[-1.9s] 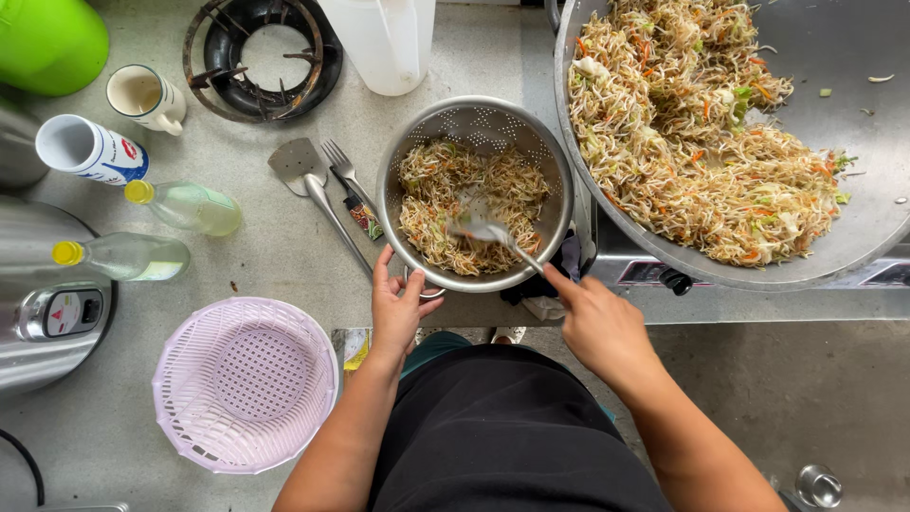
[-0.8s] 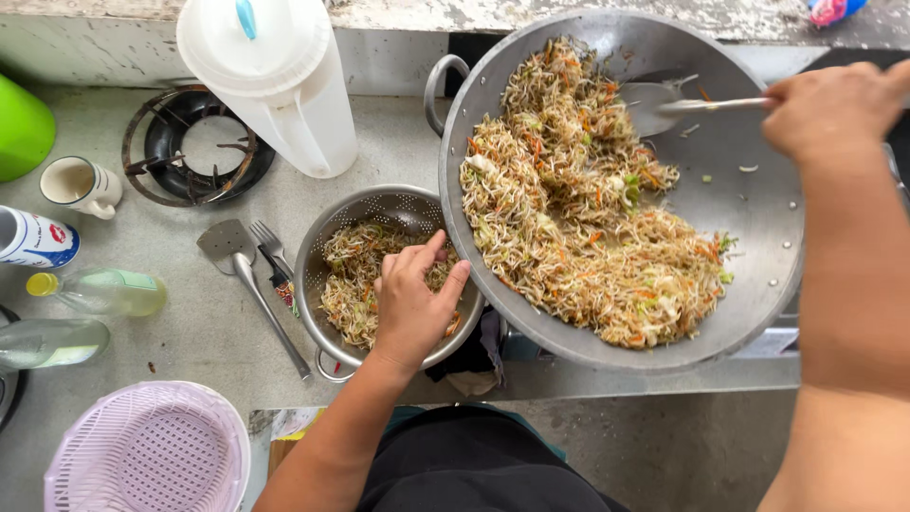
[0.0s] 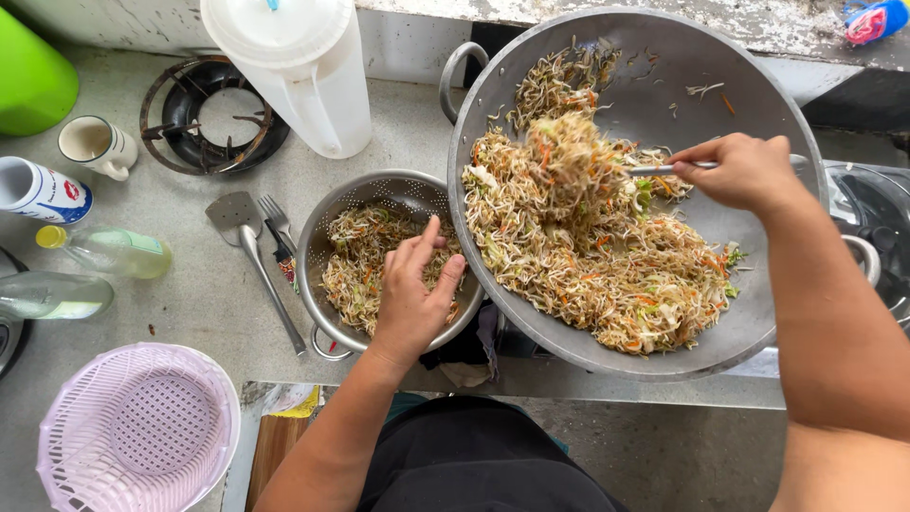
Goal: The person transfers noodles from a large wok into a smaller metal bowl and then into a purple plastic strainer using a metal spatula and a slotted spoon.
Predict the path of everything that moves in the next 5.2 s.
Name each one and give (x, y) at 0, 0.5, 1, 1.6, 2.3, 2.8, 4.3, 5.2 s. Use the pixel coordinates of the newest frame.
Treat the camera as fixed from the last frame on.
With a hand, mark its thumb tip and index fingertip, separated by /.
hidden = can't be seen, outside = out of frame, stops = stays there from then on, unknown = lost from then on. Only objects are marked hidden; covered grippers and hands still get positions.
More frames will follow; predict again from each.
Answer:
long-handled metal scoop spatula: (647, 171) (704, 163) (666, 195) (417, 277) (349, 198) (322, 169) (384, 209) (603, 273)
left hand: (461, 262)/(435, 219) (297, 257)/(274, 234) (292, 252)/(296, 233) (295, 278)/(288, 241) (280, 279)/(266, 242) (278, 283)/(267, 246) (257, 274)/(220, 229) (384, 299)/(392, 290)
right hand: (673, 174)/(677, 169) (747, 172)/(755, 171) (704, 207)/(708, 201) (440, 299)/(454, 300) (356, 168)/(379, 166) (312, 106)/(331, 104) (452, 309)/(451, 267) (647, 288)/(652, 275)

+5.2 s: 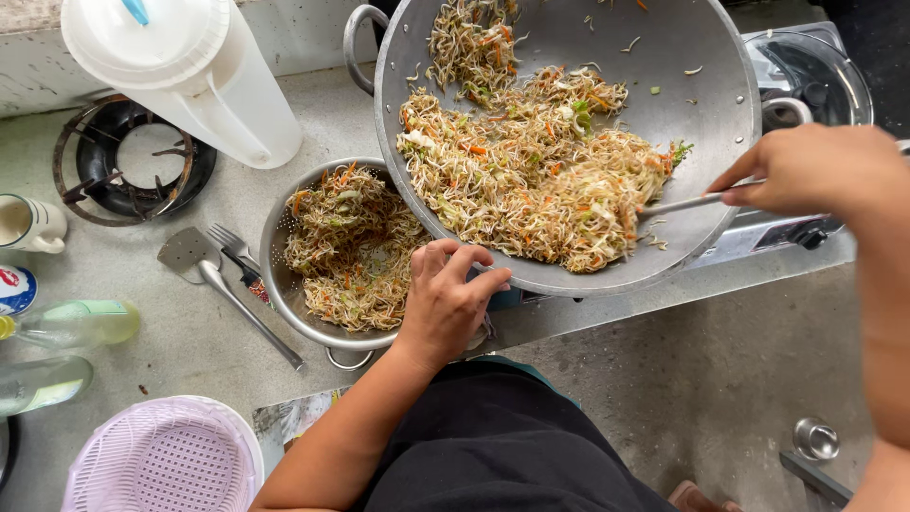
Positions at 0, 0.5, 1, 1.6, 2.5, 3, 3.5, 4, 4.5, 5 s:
long-handled metal scoop spatula: (674, 206) (675, 203) (699, 161) (434, 244) (403, 283) (390, 302) (380, 305) (402, 302) (740, 160) (629, 162)
left hand: (498, 288)/(505, 276) (448, 292)/(437, 252) (304, 311)/(257, 289) (320, 303)/(286, 273) (324, 301)/(293, 272) (318, 302)/(286, 271) (314, 306)/(282, 275) (310, 318)/(274, 281) (305, 327)/(250, 299) (334, 330)/(271, 311)
right hand: (727, 209)/(724, 195) (723, 218)/(727, 205) (753, 177)/(738, 168) (481, 244)/(477, 233) (459, 329)/(449, 306) (429, 374)/(418, 339) (433, 372)/(415, 339) (476, 392)/(460, 346) (790, 197)/(779, 170) (687, 175)/(689, 156)

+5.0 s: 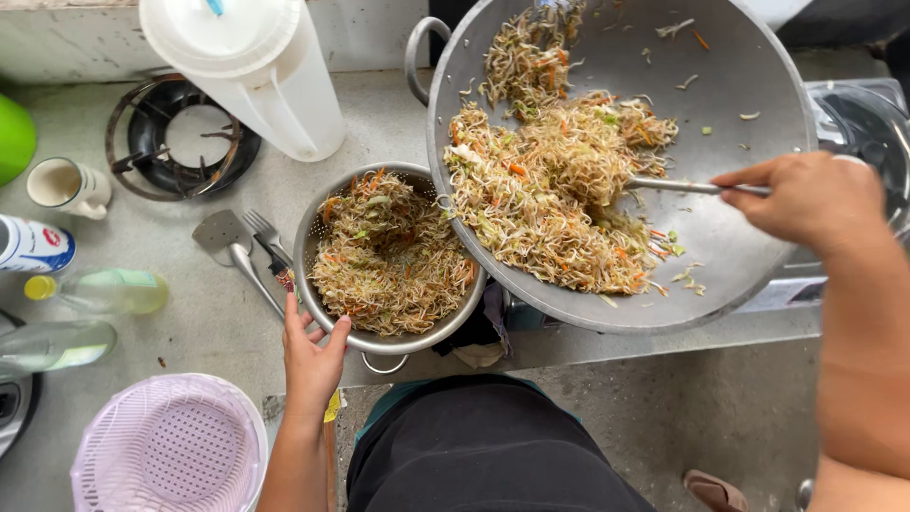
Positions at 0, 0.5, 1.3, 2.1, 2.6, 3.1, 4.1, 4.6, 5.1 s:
long-handled metal scoop spatula: (663, 185) (651, 188) (673, 233) (444, 305) (452, 285) (454, 268) (611, 171) (683, 284) (619, 258)
left hand: (346, 321)/(289, 296) (332, 323)/(289, 299) (353, 318)/(328, 279) (336, 330)/(313, 292) (326, 334)/(297, 296) (312, 321)/(284, 283) (286, 315)/(262, 273) (294, 322)/(282, 293) (325, 343)/(307, 316)
right hand: (723, 203)/(727, 184) (694, 209)/(697, 190) (718, 278)/(726, 258) (466, 342)/(468, 318) (493, 333)/(488, 304) (505, 326)/(501, 299) (732, 295)/(706, 243) (795, 286)/(781, 276) (672, 284)/(660, 265)

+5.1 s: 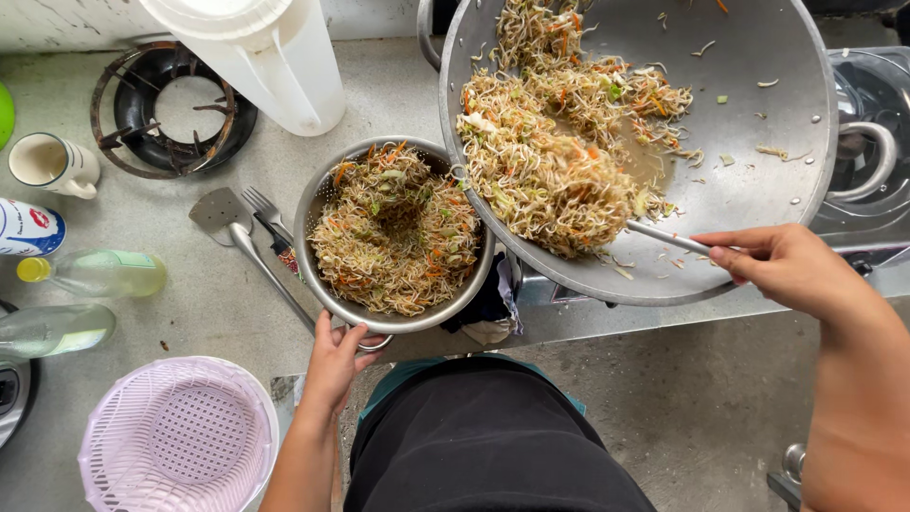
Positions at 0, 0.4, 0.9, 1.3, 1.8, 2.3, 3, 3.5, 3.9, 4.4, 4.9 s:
long-handled metal scoop spatula: (657, 235) (674, 203) (681, 192) (605, 238) (500, 256) (460, 280) (464, 264) (449, 277) (494, 263) (489, 286) (459, 248)
left hand: (361, 326)/(341, 301) (368, 324)/(331, 291) (375, 319)/(332, 284) (386, 316)/(345, 278) (389, 318)/(349, 280) (389, 317)/(351, 283) (384, 316)/(347, 282) (390, 313)/(355, 282) (389, 314)/(352, 284) (389, 310)/(354, 282) (392, 319)/(345, 288)
right hand: (713, 257)/(699, 240) (733, 234)/(719, 217) (742, 230)/(731, 210) (678, 277)/(662, 251) (546, 298)/(530, 274) (492, 351)/(485, 316) (503, 342)/(501, 311) (493, 349)/(483, 315) (554, 321)/(541, 289) (562, 343)/(542, 312) (501, 299)/(492, 274)

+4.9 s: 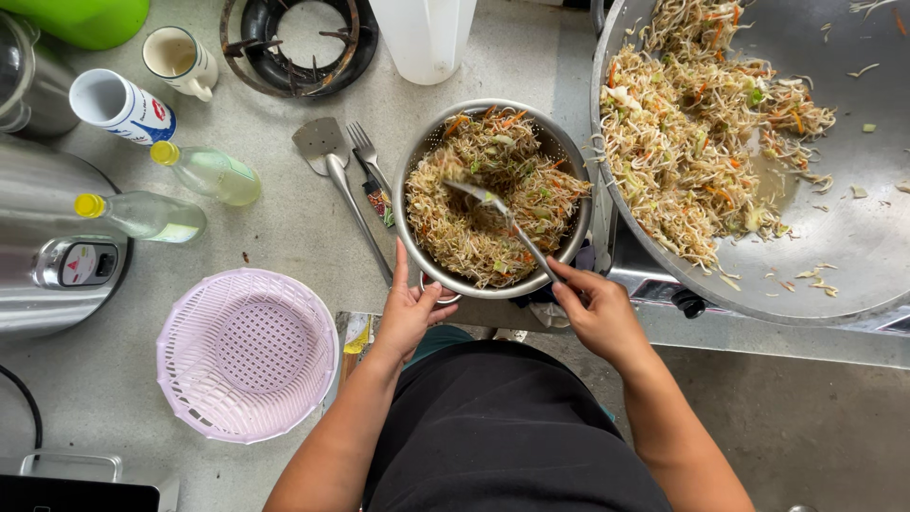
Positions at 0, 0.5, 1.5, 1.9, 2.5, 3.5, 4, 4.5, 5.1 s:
long-handled metal scoop spatula: (518, 229) (523, 214) (526, 218) (546, 208) (203, 291) (293, 319) stops
round steel colander: (492, 198) (492, 198) (492, 198) (492, 198) (492, 198) (476, 162) (474, 150) (526, 126) (655, 272)
white plate: hidden hidden hidden hidden hidden hidden hidden (464, 242) (599, 241)
left hand: (437, 283)/(397, 242) (431, 280)/(393, 239) (418, 238)/(403, 211) (436, 198)/(440, 186) (443, 273)/(448, 260) (426, 228)/(430, 226) (391, 227)/(395, 229) (349, 182)/(364, 194) (550, 178)/(580, 205)
right hand: (554, 288)/(549, 261) (555, 278)/(552, 249) (550, 298)/(557, 265) (553, 291)/(566, 261) (314, 296)/(312, 282) (507, 229)/(503, 220) (514, 229)/(536, 205) (550, 259)/(558, 215) (671, 283)/(647, 264)

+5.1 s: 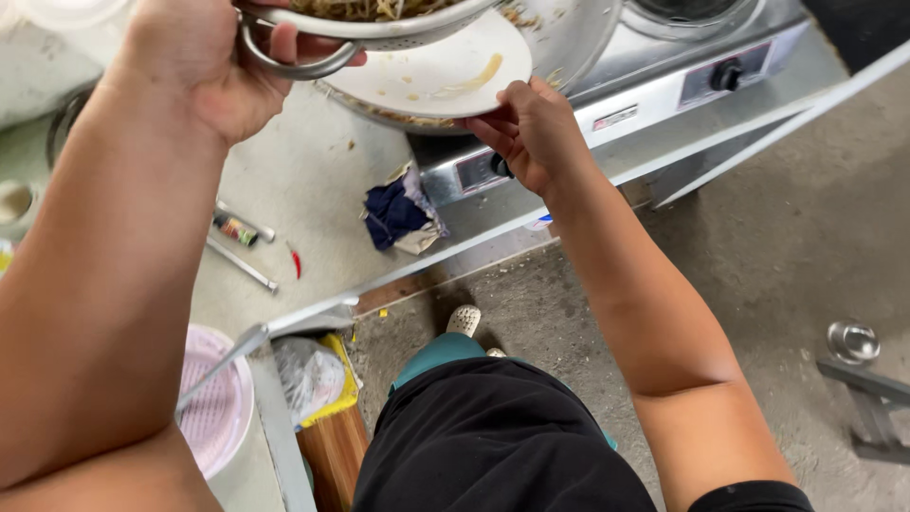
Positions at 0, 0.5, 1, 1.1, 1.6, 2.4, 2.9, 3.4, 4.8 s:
round steel colander: (373, 14) outside outside outside outside outside outside outside hidden
white plate: (424, 68) (515, 78) hidden hidden hidden hidden hidden hidden hidden
left hand: outside outside (704, 153)/(698, 162) (766, 203)/(759, 214) outside outside outside outside outside
right hand: (506, 90)/(488, 83) (589, 102)/(595, 76) outside outside outside outside outside outside (799, 394)/(780, 398)

